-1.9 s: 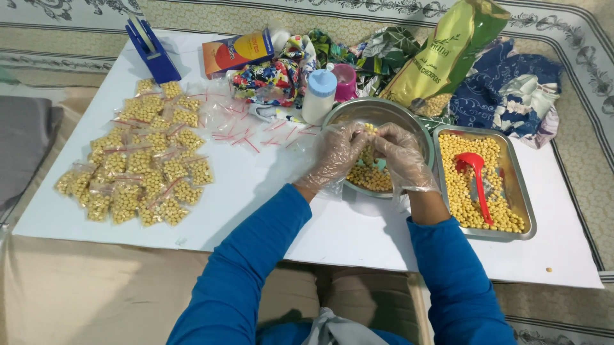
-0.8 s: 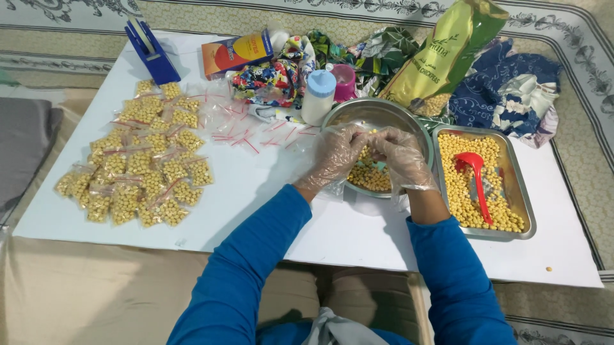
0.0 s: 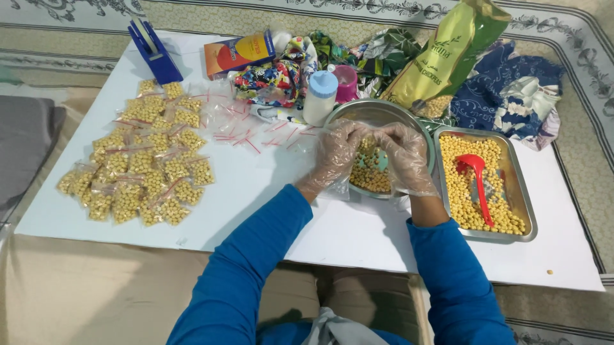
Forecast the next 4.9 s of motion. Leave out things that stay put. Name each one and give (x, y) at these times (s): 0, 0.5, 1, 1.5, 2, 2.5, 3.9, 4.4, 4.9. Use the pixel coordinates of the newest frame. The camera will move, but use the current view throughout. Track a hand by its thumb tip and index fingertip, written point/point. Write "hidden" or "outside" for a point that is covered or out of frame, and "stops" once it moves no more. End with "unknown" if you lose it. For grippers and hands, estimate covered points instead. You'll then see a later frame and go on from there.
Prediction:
small clear zip bag of chickpeas: (368, 144) (373, 149) (279, 168) (170, 186) (129, 162) (125, 167) (152, 145) stops
small clear zip bag of chickpeas: hidden hidden hidden hidden hidden hidden hidden (265, 131) (297, 126)
left hand: (368, 126)/(362, 125) (363, 124)/(355, 122) (248, 170)/(249, 168) (106, 194)/(105, 192) (106, 181)/(82, 163) (101, 179)/(70, 161) (273, 133)/(271, 126) (264, 122)/(255, 103) (293, 119)/(292, 121)
right hand: (370, 133)/(371, 133) (376, 136)/(370, 140) (272, 160)/(264, 165) (147, 177)/(141, 178) (94, 158)/(94, 152) (103, 159)/(95, 137) (277, 138)/(273, 135) (281, 134)/(274, 116) (307, 144)/(313, 123)

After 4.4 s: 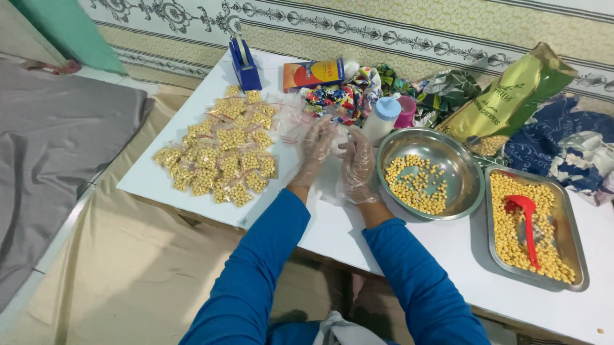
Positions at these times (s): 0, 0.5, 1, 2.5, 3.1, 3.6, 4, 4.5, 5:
small clear zip bag of chickpeas: (337, 139) (366, 138) (426, 157) (429, 162) (429, 163) (430, 165) (429, 164) (430, 164) (420, 160)
left hand: (335, 132)/(330, 115) (365, 131)/(362, 133) (430, 150)/(415, 138) (435, 165)/(429, 140) (436, 155)/(420, 136) (421, 157)/(423, 140) (429, 180)/(431, 154) (434, 176)/(433, 149) (431, 173)/(426, 145)
right hand: (353, 143)/(352, 126) (384, 150)/(392, 134) (429, 158)/(429, 152) (434, 157)/(430, 158) (428, 161)/(428, 157) (437, 162)/(437, 159) (428, 161)/(427, 165) (434, 159)/(432, 164) (404, 191)/(421, 181)

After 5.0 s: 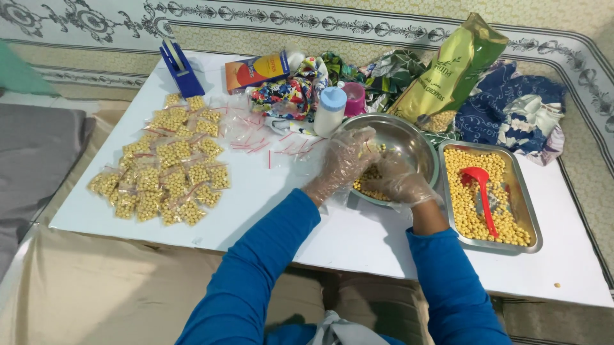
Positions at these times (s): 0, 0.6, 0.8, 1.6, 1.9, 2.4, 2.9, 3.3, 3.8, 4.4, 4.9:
left hand: (381, 161)/(373, 132) (377, 161)/(369, 141) (377, 164)/(372, 146) (371, 161)/(373, 145) (372, 164)/(373, 148) (374, 166)/(370, 156) (380, 170)/(386, 136) (376, 165)/(381, 147) (385, 156)/(379, 134) (379, 161)/(372, 150) (379, 169)/(375, 152)
right hand: (355, 184)/(372, 171) (384, 159)/(381, 151) (374, 154)/(376, 142) (376, 154)/(376, 136) (374, 155)/(374, 140) (377, 150)/(380, 139) (381, 156)/(381, 139) (377, 153)/(382, 138) (390, 182)/(397, 184) (375, 182)/(376, 177) (380, 157)/(380, 145)

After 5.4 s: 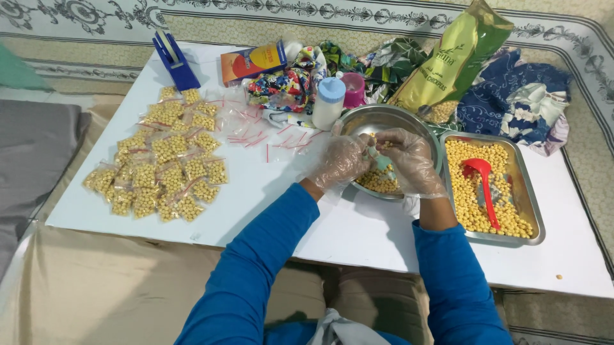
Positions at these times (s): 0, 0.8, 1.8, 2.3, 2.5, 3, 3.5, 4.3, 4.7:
left hand: (373, 159)/(370, 144) (375, 134)/(367, 118) (376, 153)/(370, 133) (370, 162)/(369, 146) (375, 161)/(370, 146) (374, 162)/(374, 140) (373, 157)/(379, 140) (374, 158)/(375, 138) (381, 157)/(375, 136)
right hand: (376, 151)/(372, 134) (379, 150)/(377, 136) (384, 146)/(386, 142) (375, 148)/(373, 136) (377, 147)/(372, 133) (377, 139)/(378, 127) (381, 138)/(387, 127) (380, 139)/(380, 125) (375, 139)/(375, 129)

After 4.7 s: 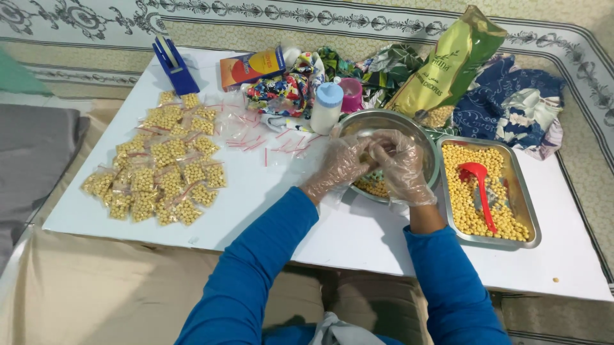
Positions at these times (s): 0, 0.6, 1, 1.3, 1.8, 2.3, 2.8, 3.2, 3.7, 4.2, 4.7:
left hand: (378, 160)/(372, 139) (373, 160)/(365, 139) (376, 159)/(364, 134) (378, 158)/(364, 146) (377, 165)/(370, 154) (379, 167)/(367, 151) (379, 164)/(371, 140) (377, 163)/(376, 140) (377, 155)/(366, 138) (373, 159)/(371, 141) (373, 163)/(371, 148)
right hand: (372, 141)/(373, 131) (373, 184)/(388, 175) (364, 189)/(369, 174) (374, 177)/(370, 171) (371, 147)/(372, 139) (376, 144)/(368, 134) (368, 147)/(373, 132) (372, 144)/(378, 131) (374, 161)/(369, 150) (375, 178)/(378, 177) (378, 144)/(379, 138)

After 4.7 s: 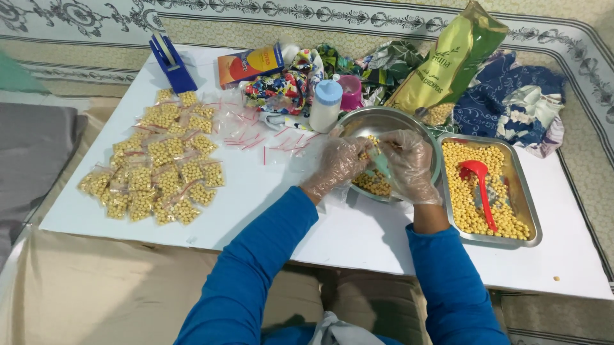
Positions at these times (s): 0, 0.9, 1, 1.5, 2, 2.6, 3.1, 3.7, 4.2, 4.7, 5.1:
left hand: (372, 162)/(369, 147) (369, 162)/(366, 144) (367, 160)/(366, 142) (371, 163)/(373, 138) (371, 153)/(372, 142) (366, 134)/(365, 133) (374, 142)/(371, 138) stops
right hand: (376, 143)/(378, 137) (375, 141)/(375, 132) (369, 143)/(372, 135) (376, 141)/(376, 131) (376, 147)/(371, 134) (364, 145)/(369, 138) (376, 147)/(377, 142) (374, 146)/(376, 146) (378, 145)/(374, 149) (378, 144)/(375, 148) (393, 129)/(398, 114)

